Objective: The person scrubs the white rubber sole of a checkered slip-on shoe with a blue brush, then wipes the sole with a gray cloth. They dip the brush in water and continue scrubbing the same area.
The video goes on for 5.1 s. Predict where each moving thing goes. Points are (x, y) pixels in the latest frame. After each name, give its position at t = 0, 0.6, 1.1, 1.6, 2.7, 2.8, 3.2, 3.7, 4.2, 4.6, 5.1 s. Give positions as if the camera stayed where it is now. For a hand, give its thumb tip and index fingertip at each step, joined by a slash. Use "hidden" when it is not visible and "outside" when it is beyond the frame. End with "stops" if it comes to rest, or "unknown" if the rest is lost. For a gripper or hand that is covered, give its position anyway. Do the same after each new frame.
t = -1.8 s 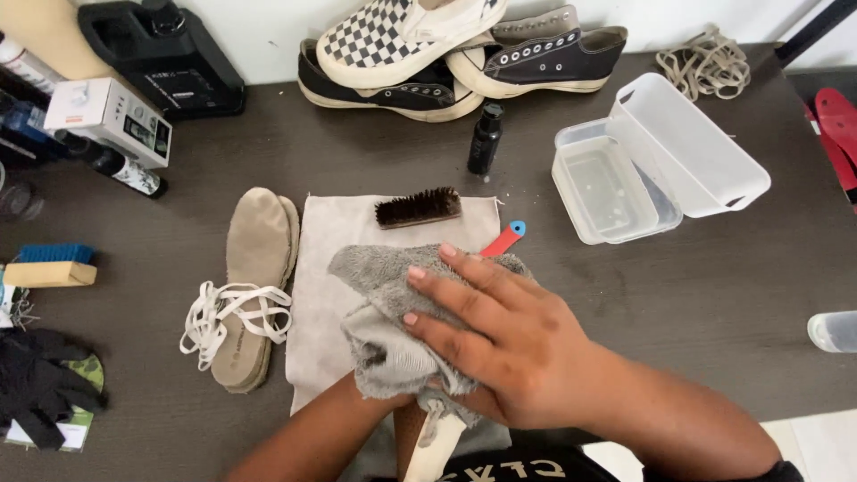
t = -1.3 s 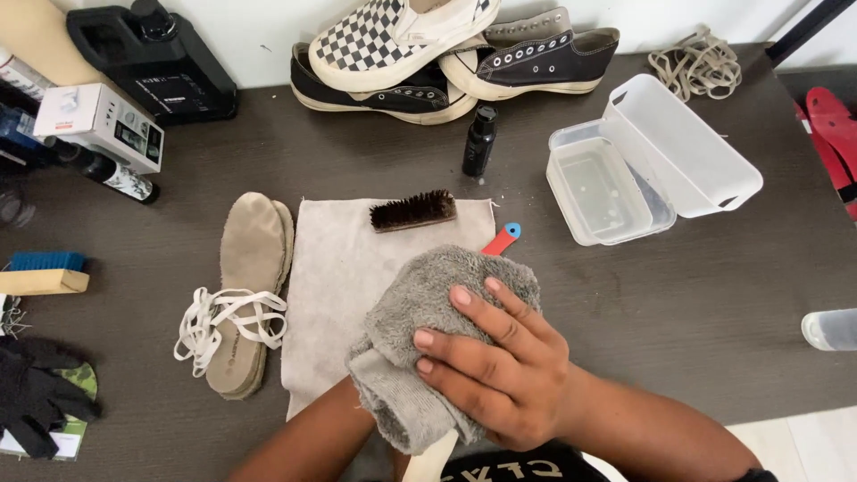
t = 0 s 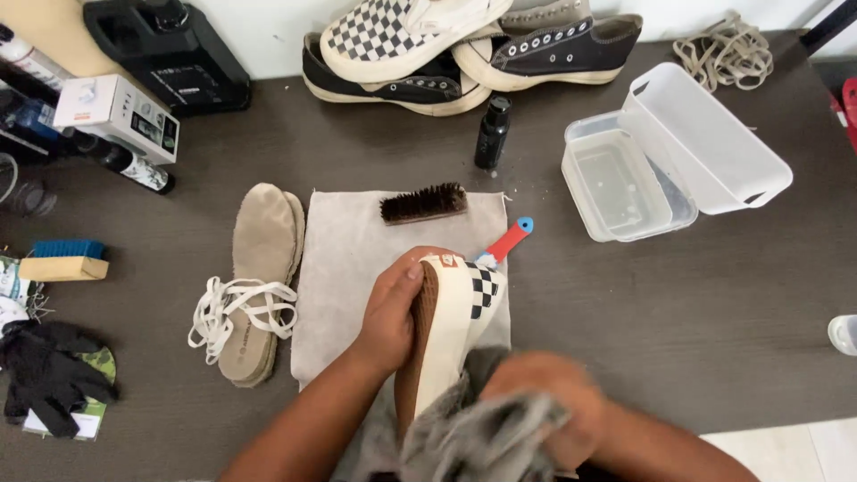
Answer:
checkered slip-on shoe: (442, 355) (432, 425) (431, 400) (431, 373) (422, 450) (424, 452) (467, 299) (430, 356) (407, 341) (372, 322) (352, 303)
gray fluffy cloth: (469, 431) (420, 315) (438, 340) (610, 266) (443, 352) (445, 355) (433, 386) (555, 315) (573, 303) (593, 331) (593, 331)
left hand: (420, 266)/(457, 266) (428, 272)/(463, 267) (423, 266)/(460, 265) (419, 277)/(466, 276) (421, 278)/(458, 279) (428, 278)/(463, 280) (420, 268)/(457, 271) (405, 253)/(444, 252) (379, 243)/(409, 249) (335, 224)/(385, 225) (324, 210)/(369, 211)
right hand: (547, 446)/(498, 401) (432, 362)/(415, 287) (460, 359)/(444, 353) (644, 299)/(654, 255) (468, 375)/(466, 366) (479, 379)/(475, 374) (469, 435)/(466, 430) (604, 360)/(603, 329) (571, 340)/(592, 290) (494, 256)/(481, 230) (504, 225)/(493, 203)

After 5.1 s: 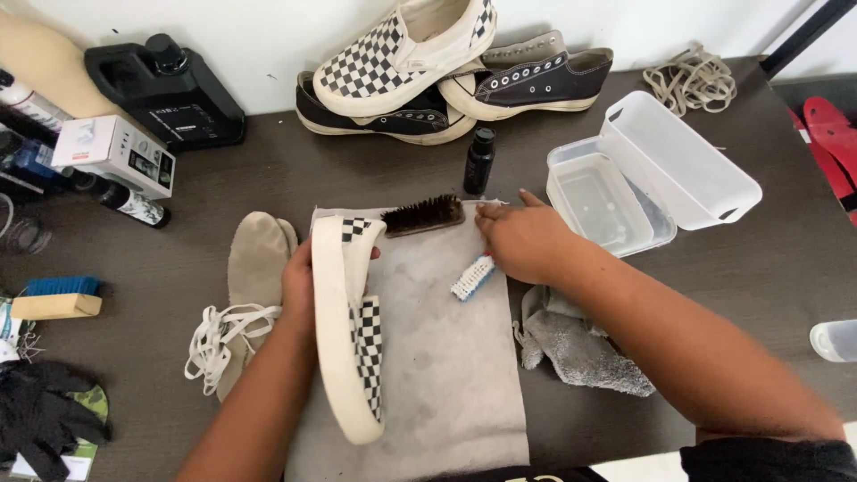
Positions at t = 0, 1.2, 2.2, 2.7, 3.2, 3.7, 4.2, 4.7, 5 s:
checkered slip-on shoe: (348, 328) (405, 360) (406, 348) (409, 348) stops
blue brush with red handle: (478, 273) (638, 154) (645, 157) (642, 158) (646, 155) (680, 125) stops
left hand: (318, 237)/(363, 236) (423, 276)/(451, 278) (429, 278)/(456, 284) (431, 275)/(458, 282) (433, 273)/(461, 281) (436, 270)/(465, 280) stops
right hand: (495, 245)/(483, 225) (651, 191)/(664, 185) (626, 208)/(635, 208) (624, 208)/(635, 208) (627, 207)/(637, 204) (647, 183)/(663, 171) (646, 183)/(662, 170) (645, 184)/(662, 168) (649, 184)/(659, 148)

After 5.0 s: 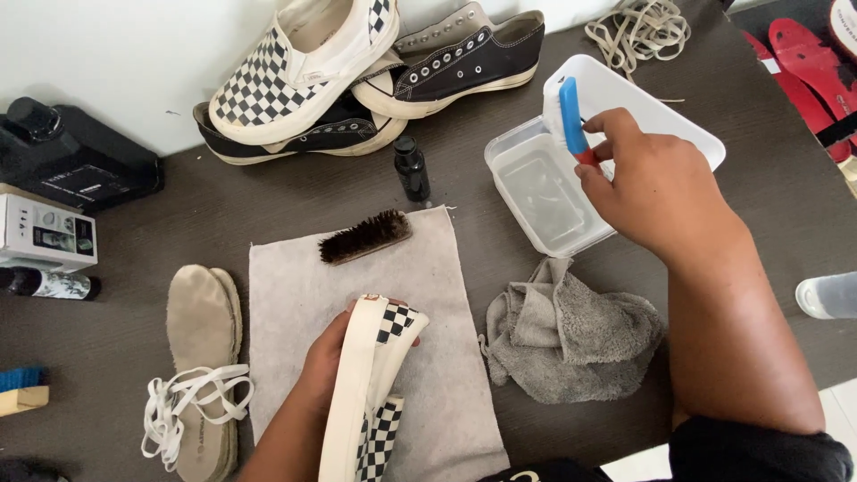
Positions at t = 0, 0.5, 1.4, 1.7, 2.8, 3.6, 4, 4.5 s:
left hand: (381, 299)/(417, 305) (380, 297)/(419, 303) (383, 292)/(423, 300) (384, 291)/(424, 302) (363, 298)/(395, 309) (363, 300)/(406, 308) stops
right hand: (591, 169)/(597, 126) (587, 168)/(583, 95) (585, 172)/(578, 102) (589, 169)/(578, 102) (595, 172)/(582, 118) (592, 175)/(574, 124) (588, 171)/(582, 119) (597, 176)/(576, 138)

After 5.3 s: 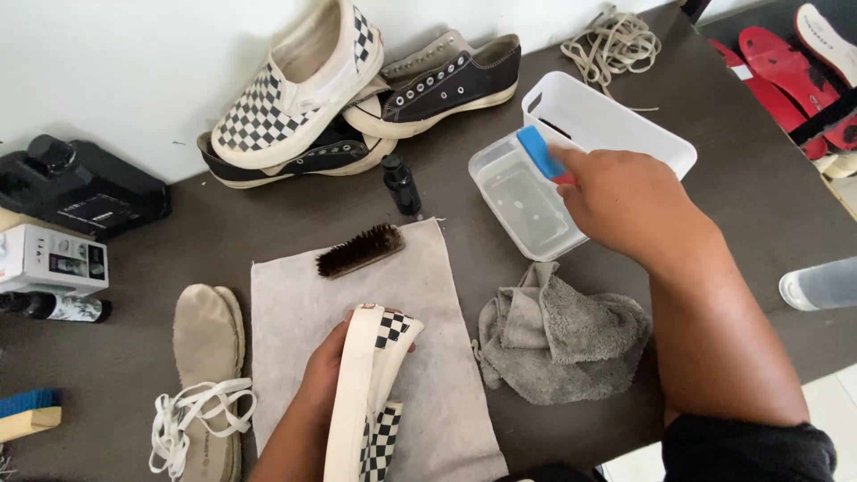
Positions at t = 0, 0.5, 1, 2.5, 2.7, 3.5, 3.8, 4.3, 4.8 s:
checkered slip-on shoe: (366, 402) (364, 400) (366, 401) (374, 402) (375, 417) (377, 416) (369, 416) (362, 408) (364, 411)
blue brush with red handle: (546, 161) (549, 162) (551, 158) (554, 173) (569, 160) (568, 177) (564, 166) (549, 193) (576, 157)
left hand: (362, 308)/(403, 314) (373, 303)/(412, 309) (380, 300)/(416, 306) (380, 295)/(411, 298) (363, 308)/(397, 314) (360, 309)/(395, 312) (358, 310)/(386, 325) (355, 308)/(393, 314) (356, 310)/(396, 315)
right hand: (571, 181)/(554, 147) (568, 187)/(559, 158) (570, 186)/(565, 151) (585, 188)/(563, 161) (594, 180)/(581, 126) (589, 191)/(570, 139) (587, 200)/(565, 142) (578, 211)/(550, 173) (597, 193)/(585, 118)

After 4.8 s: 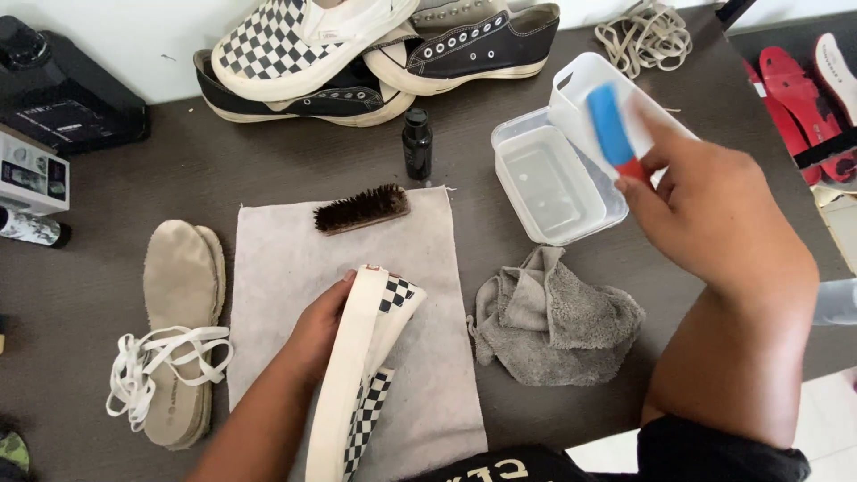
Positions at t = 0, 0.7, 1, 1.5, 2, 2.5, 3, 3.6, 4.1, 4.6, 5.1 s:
checkered slip-on shoe: (354, 375) (362, 381) (366, 381) (372, 379) (364, 385) (367, 377) (364, 377) (364, 379) (364, 390) stops
blue brush with red handle: (616, 143) (554, 173) (415, 234) (395, 272) (393, 343) (401, 286) (400, 290) (408, 287) (413, 332) (402, 309) (406, 272)
left hand: (356, 271)/(396, 282) (360, 272)/(394, 283) (365, 275)/(393, 292) (369, 284)/(403, 298) (370, 274)/(403, 295) (372, 279)/(400, 304) (368, 273)/(396, 304) (372, 277)/(404, 302) (376, 285)/(407, 303) stops
right hand: (631, 184)/(634, 104) (585, 201)/(555, 151) (443, 227)/(404, 228) (370, 249)/(383, 252) (363, 285)/(387, 291) (375, 250)/(398, 257) (375, 269)/(394, 272) (383, 262)/(396, 269) (373, 275)/(388, 283) (373, 260)/(389, 267) (384, 244)/(396, 252)

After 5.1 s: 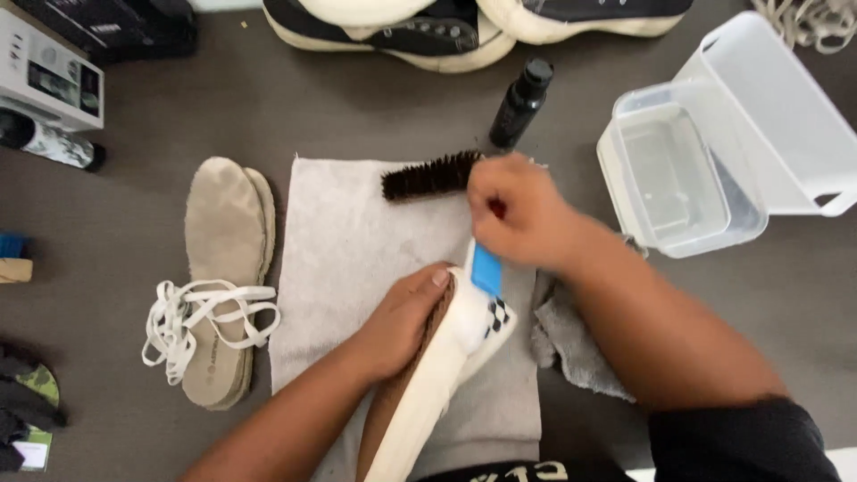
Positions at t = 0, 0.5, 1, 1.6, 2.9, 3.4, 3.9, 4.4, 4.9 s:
blue brush with red handle: (487, 260) (480, 311) (490, 318) (488, 314) (470, 312) (482, 257) (479, 336) (490, 352) (493, 278)
left hand: (440, 269)/(474, 290) (434, 267)/(472, 287) (432, 269)/(466, 297) (427, 266)/(460, 292) (438, 276)/(455, 303) (437, 273)/(469, 294) (438, 285)/(457, 303) (443, 277)/(459, 310) (438, 280)/(471, 297)
right hand: (466, 223)/(479, 235) (458, 263)/(473, 270) (464, 254)/(484, 264) (472, 261)/(495, 270) (461, 243)/(475, 253) (469, 226)/(485, 240) (462, 267)/(478, 276) (468, 267)/(486, 281) (478, 236)/(493, 241)

